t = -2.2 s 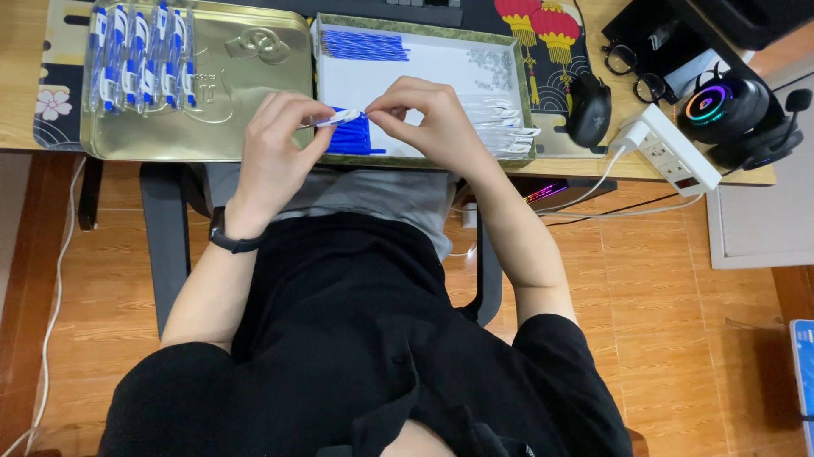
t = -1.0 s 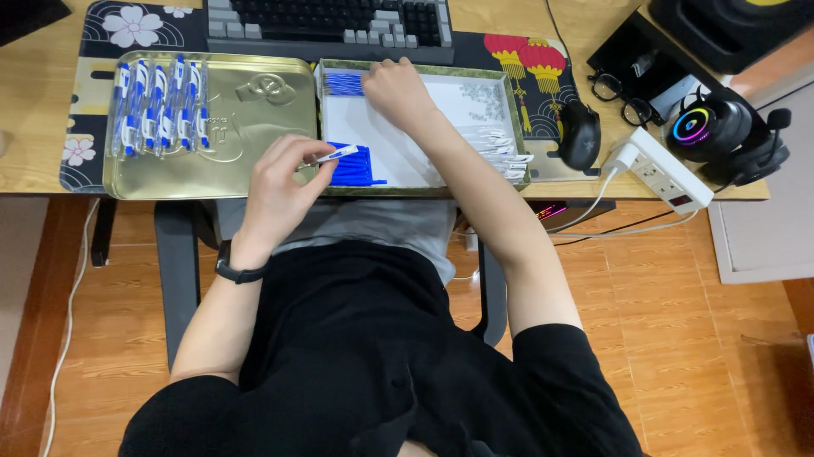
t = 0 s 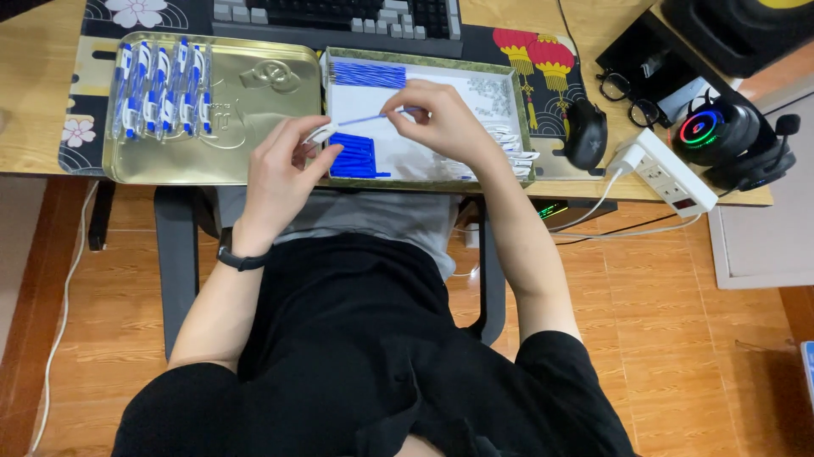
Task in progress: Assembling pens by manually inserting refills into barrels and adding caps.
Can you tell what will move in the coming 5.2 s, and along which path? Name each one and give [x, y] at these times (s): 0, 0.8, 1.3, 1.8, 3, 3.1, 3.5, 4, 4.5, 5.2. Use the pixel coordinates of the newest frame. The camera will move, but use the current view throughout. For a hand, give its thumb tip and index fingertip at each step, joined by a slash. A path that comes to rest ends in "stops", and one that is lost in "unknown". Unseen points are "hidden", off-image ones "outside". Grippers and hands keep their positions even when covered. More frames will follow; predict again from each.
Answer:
clear pen barrel with white and blue clip: [317, 137] [322, 139] [325, 144] stops
thin blue ink refill: [379, 116] [400, 114] [389, 121] [382, 129] [363, 141] [360, 132] [362, 131] hidden hidden hidden
left hand: [337, 148]/[329, 123] [331, 146]/[334, 127] [334, 148]/[338, 132] [336, 149]/[341, 135] [338, 154]/[357, 135] stops
right hand: [390, 116]/[382, 120] [419, 114]/[410, 114] [410, 118]/[400, 119] [400, 125]/[391, 126] [369, 153]/[353, 139] [374, 151]/[354, 106] [372, 141]/[364, 80] [384, 145]/[378, 135] [377, 150]/[376, 145] [367, 146]/[368, 136]

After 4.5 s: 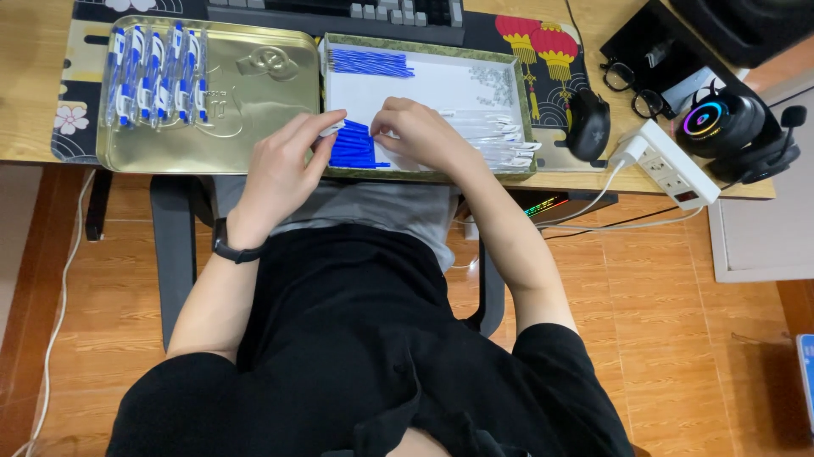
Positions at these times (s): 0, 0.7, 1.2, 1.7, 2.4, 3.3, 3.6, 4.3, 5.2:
short blue pen cap piece: hidden hidden hidden [362, 122] [375, 127] [373, 124] [354, 141] [366, 132] [362, 134]
left hand: [330, 138]/[348, 116] [331, 139]/[352, 119] [330, 139]/[351, 119] [331, 138]/[350, 120] [346, 143]/[342, 135] [344, 144]/[346, 137] [347, 148]/[348, 138] [347, 148]/[349, 141] [343, 144]/[342, 136]
right hand: [377, 138]/[375, 134] [366, 134]/[367, 125] [370, 137]/[364, 125] [374, 130]/[361, 120] [377, 120]/[367, 118] [377, 115]/[355, 104] [357, 151]/[347, 132] [365, 136]/[355, 130] [361, 139]/[347, 129]

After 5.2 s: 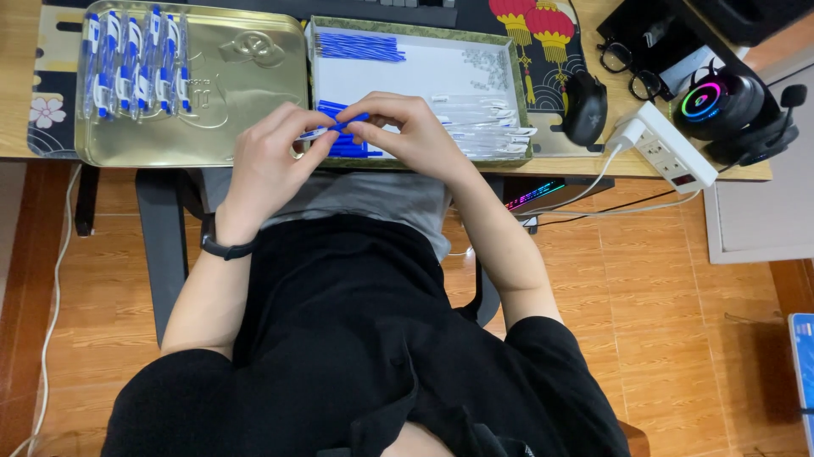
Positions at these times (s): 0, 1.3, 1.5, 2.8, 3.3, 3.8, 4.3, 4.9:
clear pen barrel with white and blue clip: [313, 135] [316, 142] [320, 142] [346, 149] [363, 140] [351, 145] [250, 88] [249, 75]
short blue pen cap piece: [351, 122] [345, 133] [345, 137] [369, 146] [393, 137] [389, 141] [286, 58] [268, 60]
left hand: [333, 133]/[331, 124] [336, 135]/[341, 132] [335, 142]/[346, 125] [357, 159]/[364, 131] [350, 143]/[355, 139] [351, 146]/[360, 130] [262, 97]/[260, 75] [233, 91]/[248, 79]
right hand: [351, 127]/[336, 117] [348, 141]/[345, 131] [346, 143]/[346, 133] [368, 155]/[374, 144] [404, 125]/[369, 121] [404, 131]/[375, 122] [436, 118]/[406, 118] [433, 123]/[410, 129]

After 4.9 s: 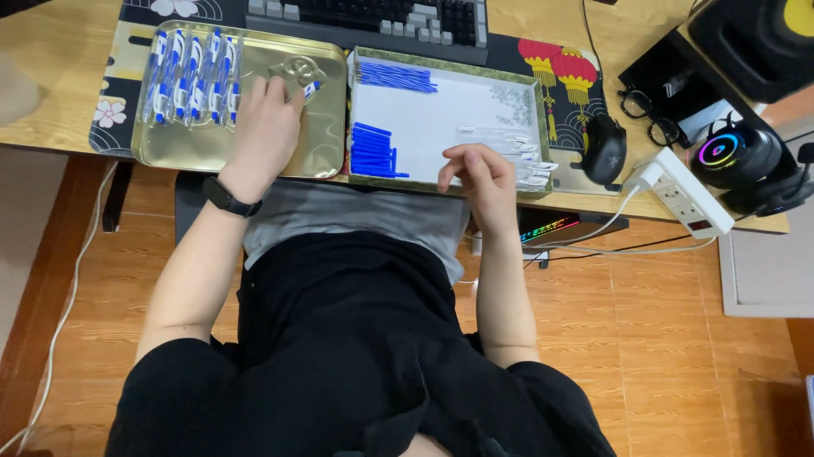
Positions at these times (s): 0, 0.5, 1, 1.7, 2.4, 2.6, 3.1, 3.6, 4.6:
clear pen barrel with white and blue clip: [301, 96] [281, 72] [251, 51] [253, 79] stops
short blue pen cap piece: [318, 84] [289, 57] [250, 34] [257, 38] stops
clear pen barrel with white and blue clip: [490, 131] [490, 131] [490, 131] [490, 131] [488, 133] [488, 128] [427, 143] [383, 124] [350, 103]
left hand: [281, 109]/[295, 99] [279, 93]/[281, 97] [252, 67]/[251, 75] [315, 89]/[320, 68] [361, 128]/[372, 120] [362, 127]/[374, 121] [403, 140]/[413, 116] [368, 111]/[368, 103] [354, 107]/[353, 101]
right hand: [466, 152]/[443, 156] [554, 129]/[530, 126] [524, 116]/[505, 120] [486, 118]/[485, 110] [486, 133]/[483, 125] [485, 131]/[484, 122] [431, 144]/[420, 137] [413, 125]/[400, 124] [394, 149]/[391, 149]

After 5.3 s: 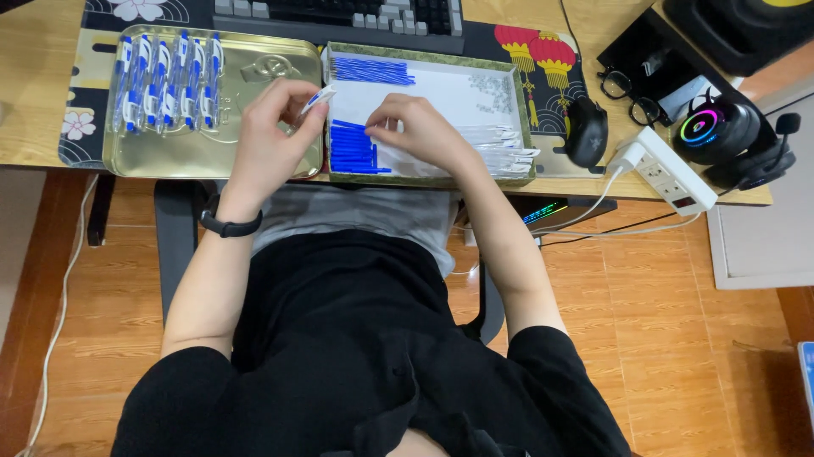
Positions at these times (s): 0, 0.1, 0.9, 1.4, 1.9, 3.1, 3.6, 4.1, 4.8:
clear pen barrel with white and blue clip: [312, 103] [311, 103] [326, 117] [332, 124] [337, 127] [344, 128] [324, 103] [335, 117] [341, 123]
left hand: [323, 106]/[324, 101] [322, 106]/[322, 101] [336, 121]/[337, 112] [342, 129]/[342, 123] [342, 130]/[354, 116] [348, 135]/[362, 116] [329, 112]/[330, 79] [336, 127]/[344, 103] [346, 129]/[353, 111]
right hand: [367, 132]/[366, 133] [384, 106]/[381, 109] [490, 94]/[486, 93] [484, 88]/[484, 85] [455, 82]/[445, 77] [378, 120]/[374, 118] [372, 111]/[365, 110] [353, 121]/[368, 130] [385, 71]/[383, 69]

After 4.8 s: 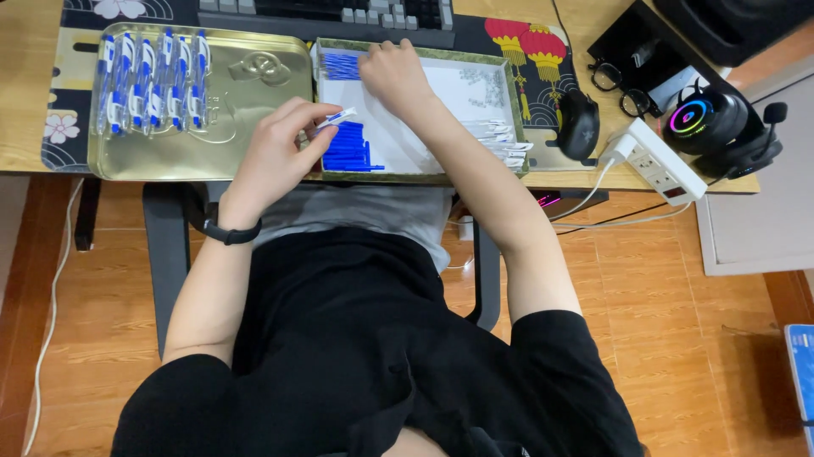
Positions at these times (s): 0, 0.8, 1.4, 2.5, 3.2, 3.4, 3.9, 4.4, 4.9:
clear pen barrel with white and blue clip: [329, 122] [304, 111] [309, 108] [310, 114] [311, 123] [312, 126] [291, 106] [297, 113] [303, 122]
thin blue ink refill: hidden [381, 76] [380, 88] [376, 95] [368, 107] [370, 107] [316, 95] hidden hidden
short blue pen cap piece: hidden hidden hidden hidden hidden hidden [338, 124] [341, 121] [353, 103]
left hand: [334, 129]/[341, 110] [313, 113]/[315, 103] [311, 116]/[327, 93] [314, 120]/[333, 97] [328, 124]/[336, 111] [331, 128]/[329, 112] [308, 103]/[308, 95] [316, 110]/[317, 104] [322, 121]/[321, 110]
right hand: [374, 68]/[371, 65] [384, 78]/[377, 78] [391, 87]/[382, 89] [383, 95]/[375, 96] [374, 107]/[368, 107] [371, 109]/[377, 101] [410, 69]/[401, 58] [354, 121]/[359, 124] [370, 100]/[371, 102]

